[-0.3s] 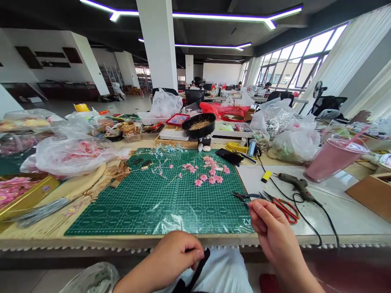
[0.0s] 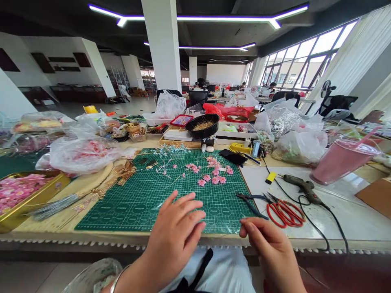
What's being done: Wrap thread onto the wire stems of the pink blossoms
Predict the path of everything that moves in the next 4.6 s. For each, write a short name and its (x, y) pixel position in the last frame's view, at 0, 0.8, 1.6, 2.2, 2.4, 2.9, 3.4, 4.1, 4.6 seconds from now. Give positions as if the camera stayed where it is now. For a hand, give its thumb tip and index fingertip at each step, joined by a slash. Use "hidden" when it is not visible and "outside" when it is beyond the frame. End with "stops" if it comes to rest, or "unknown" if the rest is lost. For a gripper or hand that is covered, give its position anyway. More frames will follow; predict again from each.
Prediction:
thin pale thread: (241, 224) (221, 240) (213, 212) (216, 228) (219, 230) (222, 214) (238, 218) (240, 221) (239, 222)
pink blossom hair ornament: (214, 163) (214, 163) (214, 163) (214, 163) (214, 163) (214, 163) (214, 163) (214, 162) (210, 143)
left hand: (197, 224)/(205, 217) (204, 239)/(203, 242) (207, 210)/(207, 213) (212, 225)/(216, 228) (214, 228)/(218, 230) (208, 217)/(210, 225) (190, 174)/(189, 180) (212, 160)/(211, 160) (205, 147)/(206, 144)

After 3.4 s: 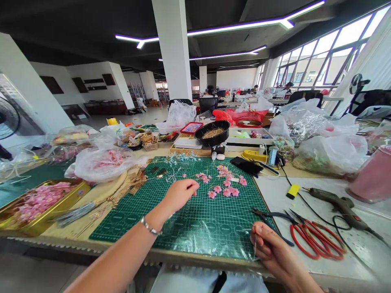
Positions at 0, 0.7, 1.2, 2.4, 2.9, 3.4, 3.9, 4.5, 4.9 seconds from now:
thin pale thread: (255, 240) (257, 244) (256, 246) (224, 243) (231, 236) (237, 259) (233, 232) (230, 238) (230, 241)
pink blossom hair ornament: (224, 172) (225, 171) (220, 152) (150, 211) stops
left hand: (198, 185)/(198, 192) (223, 168)/(221, 168) (215, 155)/(215, 153) (221, 248)/(222, 243) (222, 239)/(221, 244) (234, 252)/(237, 255) (226, 235)/(227, 240) (225, 238)/(226, 241) (233, 252)/(237, 232)

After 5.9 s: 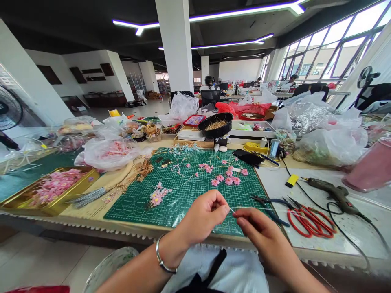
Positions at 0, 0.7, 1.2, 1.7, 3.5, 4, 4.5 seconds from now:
thin pale thread: (232, 211) (220, 213) (217, 214) (210, 219) hidden hidden (201, 212)
dark-handled pliers: (269, 205) (269, 205) (269, 205) (269, 205) (314, 212) outside outside
left hand: (228, 209)/(224, 212) (208, 195)/(206, 200) (205, 199)/(201, 205) (191, 202)/(185, 204) unknown
right hand: (238, 221)/(233, 222) (239, 238)/(231, 238) (235, 234)/(229, 241) (292, 216)/(288, 215) (318, 232)/(312, 226) outside (325, 218)/(321, 216)

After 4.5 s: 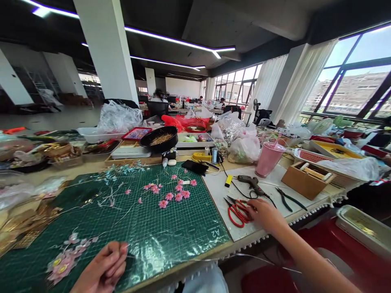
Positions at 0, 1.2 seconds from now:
thin pale thread: (144, 251) (153, 264)
red-handled scissors: (236, 213) (218, 204)
right hand: (249, 204)/(247, 203) (223, 193)/(224, 196)

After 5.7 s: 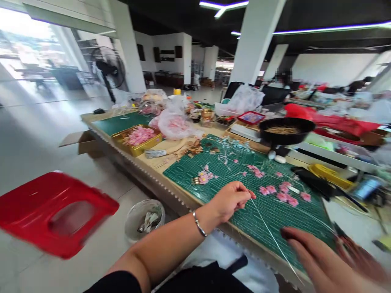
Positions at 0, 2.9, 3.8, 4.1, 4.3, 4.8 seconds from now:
thin pale thread: (274, 238) (307, 258) (317, 241) (292, 240) (307, 216) (313, 229)
left hand: (252, 199)/(246, 195) (283, 234)/(285, 237) (280, 212)/(280, 214) (273, 194)/(270, 194) (292, 207)/(285, 204) (304, 224)/(297, 222)
right hand: (292, 241)/(283, 226) outside unknown

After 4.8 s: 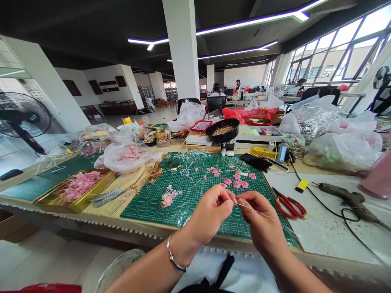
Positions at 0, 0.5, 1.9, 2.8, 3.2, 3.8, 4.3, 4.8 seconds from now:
thin pale thread: (239, 204) (244, 208) (233, 224) (235, 222) (240, 203) (255, 212) (260, 226) (262, 230)
left hand: (233, 204)/(229, 205) (225, 202)/(223, 206) (219, 197)/(217, 199) (228, 224)/(226, 219) (234, 206)/(235, 205) (258, 210)/(250, 212) (262, 232)/(250, 227) (263, 230)/(255, 229)
right hand: (238, 200)/(236, 202) (273, 199)/(266, 197) (243, 264)/(233, 273) (245, 226)/(229, 218) (245, 208)/(244, 215) (256, 210)/(254, 212) (262, 228)/(260, 226) (265, 224)/(262, 226)

